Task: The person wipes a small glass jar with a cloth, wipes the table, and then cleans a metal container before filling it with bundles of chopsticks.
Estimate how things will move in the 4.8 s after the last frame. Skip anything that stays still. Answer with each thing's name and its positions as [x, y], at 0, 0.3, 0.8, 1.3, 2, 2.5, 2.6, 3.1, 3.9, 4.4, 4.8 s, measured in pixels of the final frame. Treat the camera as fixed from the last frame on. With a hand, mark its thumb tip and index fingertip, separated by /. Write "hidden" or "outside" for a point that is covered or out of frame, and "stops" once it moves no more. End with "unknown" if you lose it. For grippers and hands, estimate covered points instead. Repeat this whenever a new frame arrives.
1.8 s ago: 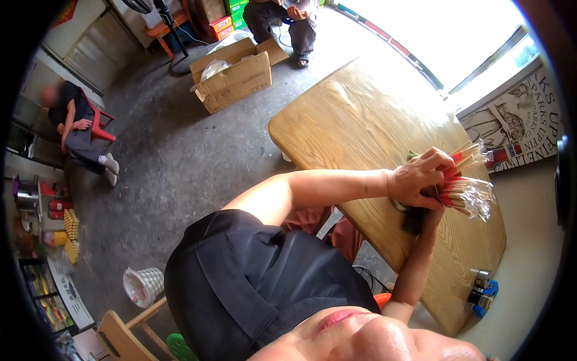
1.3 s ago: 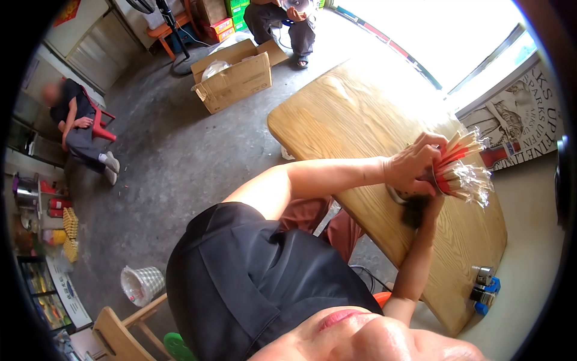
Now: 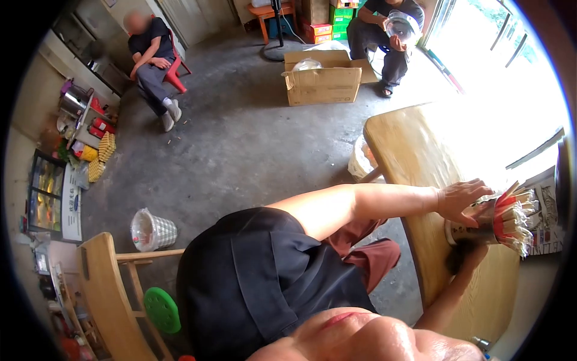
left hand: [472, 227]/[492, 193] [470, 227]/[483, 196] [469, 226]/[475, 198] [469, 225]/[475, 198] [470, 226]/[474, 198] [470, 226]/[473, 198] [470, 225]/[474, 198] [470, 225]/[473, 198] [471, 222]/[477, 198] [471, 222]/[477, 196] [471, 215]/[477, 194]

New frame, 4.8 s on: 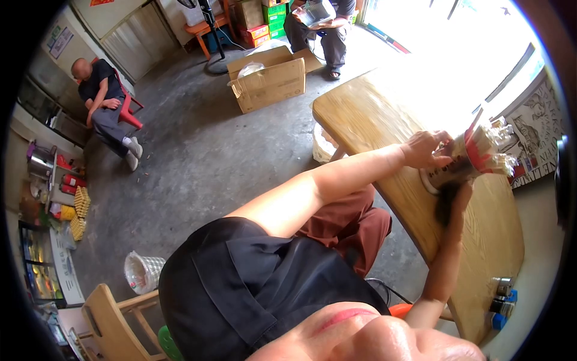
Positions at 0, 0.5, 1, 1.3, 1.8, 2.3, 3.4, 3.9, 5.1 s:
left hand: [449, 161]/[448, 139] [448, 152]/[444, 136] [448, 154]/[445, 134] [450, 157]/[447, 136] [452, 160]/[452, 132] [454, 166]/[455, 130] stops
right hand: [459, 179]/[463, 172] [469, 162]/[465, 159] [466, 167]/[465, 163] [464, 173]/[467, 164] [460, 179]/[465, 169] [466, 177]/[465, 168] stops

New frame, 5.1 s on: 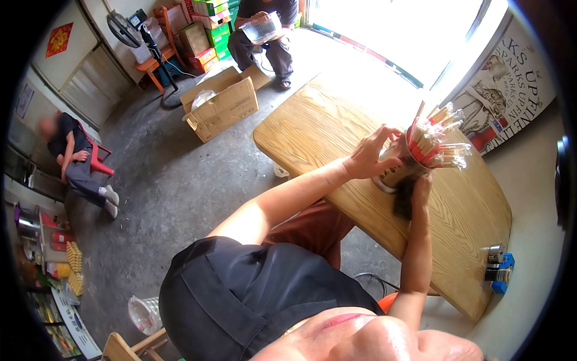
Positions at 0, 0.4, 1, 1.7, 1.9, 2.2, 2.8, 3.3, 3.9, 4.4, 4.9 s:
left hand: [402, 163]/[399, 128] [403, 163]/[399, 128] [402, 163]/[399, 128] [399, 155]/[397, 128] [389, 125]/[383, 106] [333, 33]/[318, 4] [328, 18]/outside [393, 133]/[392, 121] stops

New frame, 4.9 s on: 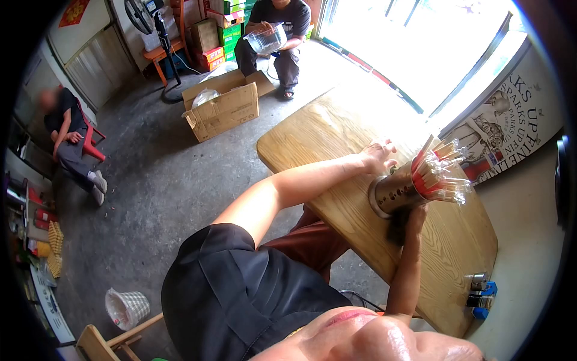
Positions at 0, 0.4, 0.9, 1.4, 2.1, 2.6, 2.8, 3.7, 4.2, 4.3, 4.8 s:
dark green cloth: [397, 226] [397, 225] [397, 226] [397, 226] [397, 226] [398, 225] [397, 226] [398, 222] [401, 216] [404, 213] [430, 205]
left hand: [394, 161]/[392, 149] [394, 161]/[393, 149] [394, 162]/[393, 149] [394, 162]/[393, 149] [394, 162]/[393, 150] [394, 162]/[393, 150] [395, 162]/[394, 150] [394, 162]/[393, 150] [419, 143]/[424, 138] [421, 188]/[422, 151] [413, 185]/[412, 167]
right hand: [420, 197]/[422, 188] [421, 197]/[422, 188] [419, 198]/[419, 190] [421, 196]/[422, 187] [417, 197]/[418, 189] [418, 200]/[422, 190] [418, 200]/[421, 191] [420, 196]/[421, 187] [433, 185]/[417, 184] [440, 187]/[422, 180] [417, 200]/[419, 188]

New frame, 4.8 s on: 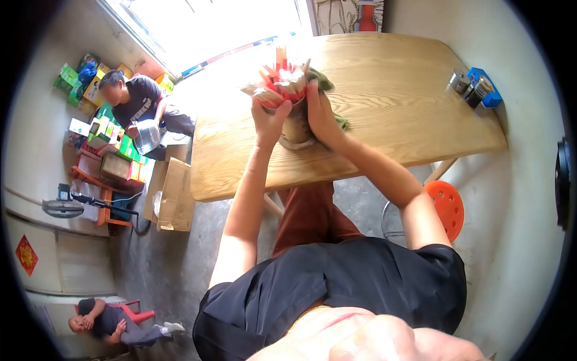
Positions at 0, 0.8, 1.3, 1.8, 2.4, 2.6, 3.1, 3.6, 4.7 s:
metal holder with wrapped chopsticks: [294, 121] [281, 125] [267, 130] [271, 130] [260, 132] [259, 134] [251, 133] [255, 128] [255, 126]
dark green cloth: [324, 92] [314, 98] [293, 129] [304, 138] [285, 142] [291, 141] [274, 137] [282, 118] [274, 145]
left hand: [292, 99]/[278, 90] [238, 106]/[239, 92] [259, 110]/[238, 98] [248, 117]/[231, 100] [253, 111]/[234, 99] [248, 116]/[231, 103] [247, 111]/[230, 100] [247, 112]/[227, 101] [256, 112]/[230, 100]
right hand: [307, 103]/[302, 93] [311, 99]/[305, 115] [290, 87]/[279, 96] [282, 98]/[274, 105] [273, 88]/[259, 100] [277, 112]/[270, 116] [263, 162]/[260, 143] [264, 149]/[264, 137] [277, 107]/[269, 103]

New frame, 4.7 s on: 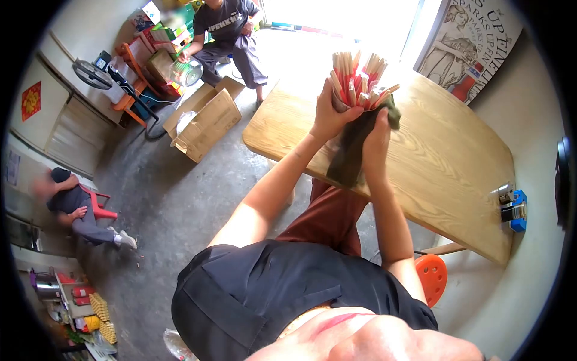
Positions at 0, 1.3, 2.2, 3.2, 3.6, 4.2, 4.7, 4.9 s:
metal holder with wrapped chopsticks: [350, 117] [353, 124] [357, 119] [364, 122] [358, 114] [359, 118] [354, 113] [352, 114]
dark green cloth: [354, 144] [360, 142] [374, 129] [385, 147] [371, 131] [356, 148] stops
left hand: [362, 107]/[344, 79] [362, 97]/[353, 77] [354, 88]/[353, 81] [356, 102]/[336, 77] [373, 107]/[358, 85] [381, 105]/[354, 81] [375, 102]/[348, 75] [372, 102]/[338, 69]
right hand: [381, 116]/[371, 106] [381, 112]/[368, 118] [351, 147]/[356, 131] [382, 148]/[378, 147] [341, 135]/[350, 121] [393, 109]/[376, 104] [386, 96]/[370, 89] [378, 108]/[368, 100]

